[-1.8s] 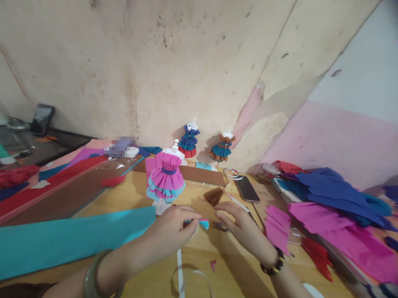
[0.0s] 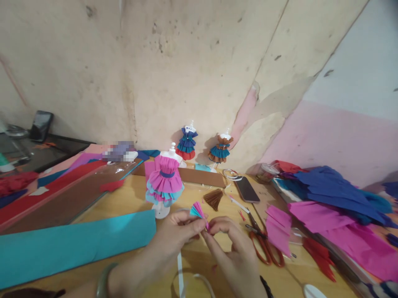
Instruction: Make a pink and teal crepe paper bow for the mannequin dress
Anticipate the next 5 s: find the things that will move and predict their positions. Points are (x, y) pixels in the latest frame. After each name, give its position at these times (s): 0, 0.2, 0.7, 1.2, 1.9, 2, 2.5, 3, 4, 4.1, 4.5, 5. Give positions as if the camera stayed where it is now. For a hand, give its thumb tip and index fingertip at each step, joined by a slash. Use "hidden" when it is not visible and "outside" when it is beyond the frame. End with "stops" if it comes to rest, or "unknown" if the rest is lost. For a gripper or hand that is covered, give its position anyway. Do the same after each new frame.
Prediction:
pink and teal pleated paper bow: (200, 216) (200, 215) (202, 227) (201, 216) (196, 208) (196, 209) (200, 214) (201, 214) (201, 215) (201, 215) (200, 214) (205, 223)
small black thread snips: hidden hidden hidden hidden (215, 213) (214, 213) (212, 216) (214, 217) (214, 218) (213, 217) (217, 217) (216, 223)
left hand: (207, 218)/(206, 227) (206, 219)/(202, 227) (199, 234)/(201, 239) (199, 224)/(198, 232) (200, 213)/(192, 221) (201, 215)/(193, 221) (204, 221)/(193, 228) (206, 222)/(194, 229) (205, 223)/(195, 230) (206, 223)/(195, 229) (207, 222)/(193, 228) (212, 229)/(205, 234)
right hand: (207, 231)/(210, 238) (205, 233)/(210, 239) (215, 218)/(213, 205) unknown

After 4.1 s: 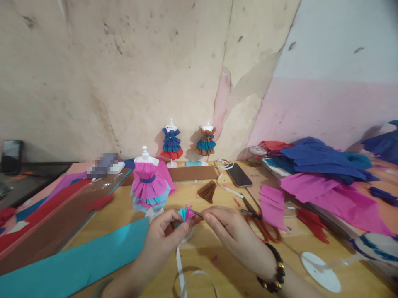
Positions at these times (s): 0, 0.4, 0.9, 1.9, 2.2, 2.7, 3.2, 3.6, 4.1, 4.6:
pink and teal pleated paper bow: (186, 215) (186, 213) (191, 222) (193, 223) (192, 223) (194, 232) stops
small black thread snips: (199, 214) (204, 212) (204, 219) (203, 219) (206, 211) (204, 223) stops
left hand: (191, 222)/(182, 231) (192, 221)/(181, 229) (198, 227)/(193, 233) (198, 229)/(197, 235) (197, 228)/(193, 234) (192, 237)/(191, 245) (194, 238)/(192, 246) (193, 236)/(192, 244) stops
right hand: (204, 213)/(198, 230) (207, 209)/(210, 230) (206, 215)/(210, 236) (205, 215)/(205, 233) (209, 209)/(214, 229) (207, 219)/(216, 237) (207, 219)/(215, 239) (207, 217)/(216, 236) (207, 219)/(213, 236) (207, 219)/(213, 236)

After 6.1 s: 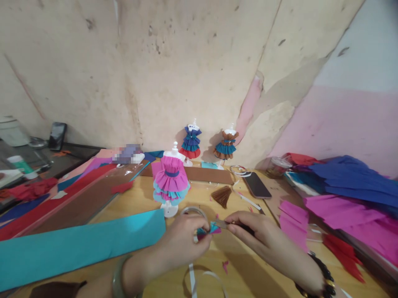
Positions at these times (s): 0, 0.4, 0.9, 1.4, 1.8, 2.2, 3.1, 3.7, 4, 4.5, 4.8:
pink and teal pleated paper bow: (210, 230) (211, 235) (209, 224) (207, 214) (210, 222) (212, 223) (206, 213) (205, 215) (204, 218) (210, 225) (209, 222)
small black thread snips: (226, 225) (222, 229) (226, 215) (230, 224) hidden hidden hidden hidden hidden hidden hidden
right hand: (228, 226)/(223, 229) (225, 230)/(221, 234) (229, 217)/(224, 217) (232, 221)/(229, 221) (213, 222)/(212, 228) (217, 213)/(217, 223) (211, 221)/(208, 225) (217, 224)/(209, 226) (216, 226)/(210, 232) (217, 219)/(217, 229) (217, 219)/(212, 216)

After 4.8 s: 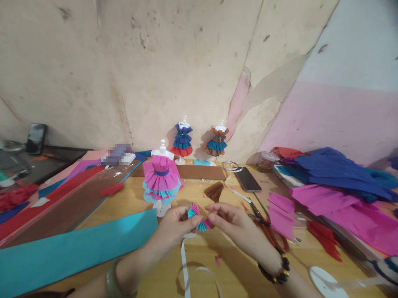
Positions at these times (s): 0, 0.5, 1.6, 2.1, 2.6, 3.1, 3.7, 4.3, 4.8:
left hand: (205, 216)/(202, 220) (202, 214)/(203, 219) (194, 204)/(201, 214) (208, 223)/(201, 228) (201, 214)/(199, 217) (206, 227)/(199, 231) (204, 223)/(198, 227) (203, 220)/(198, 224) (204, 223)/(200, 226)
right hand: (207, 216)/(203, 213) (206, 219)/(204, 207) (204, 217)/(205, 202) (204, 217)/(204, 203) (203, 217)/(201, 212) (203, 217)/(204, 221) stops

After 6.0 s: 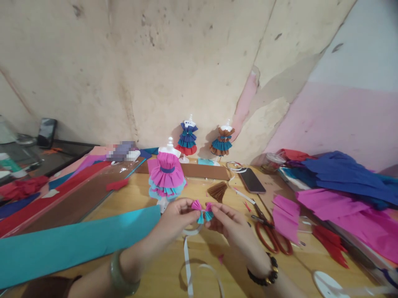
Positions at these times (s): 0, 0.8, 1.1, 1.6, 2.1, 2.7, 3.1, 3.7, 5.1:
pink and teal pleated paper bow: (203, 212) (200, 217) (200, 222) (200, 225) (202, 216) (203, 214) (203, 214) (203, 217) (202, 217)
left hand: (204, 213)/(202, 209) (206, 216)/(204, 212) (206, 211)/(200, 216) (207, 216)/(201, 218) (203, 205)/(203, 211) (205, 217)/(203, 218) (204, 221)/(200, 221) (203, 218)/(201, 222) (203, 220)/(205, 220)
right hand: (212, 208)/(206, 209) (204, 218)/(203, 209) (202, 222)/(202, 209) (204, 214)/(204, 222) (208, 210)/(208, 217) (204, 216)/(203, 219) (205, 218)/(205, 221) (203, 220)/(204, 225) (203, 218)/(205, 224)

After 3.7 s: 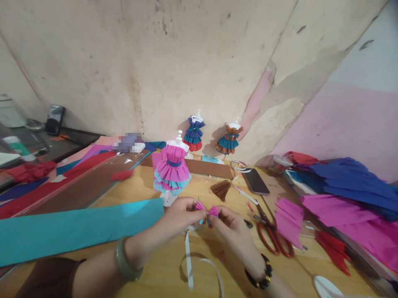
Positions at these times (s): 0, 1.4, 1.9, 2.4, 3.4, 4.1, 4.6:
left hand: (207, 214)/(205, 218) (206, 216)/(208, 216) (204, 219)/(202, 220) (203, 212)/(202, 218) (203, 217)/(203, 218) (203, 220)/(202, 221) (202, 220)/(203, 221)

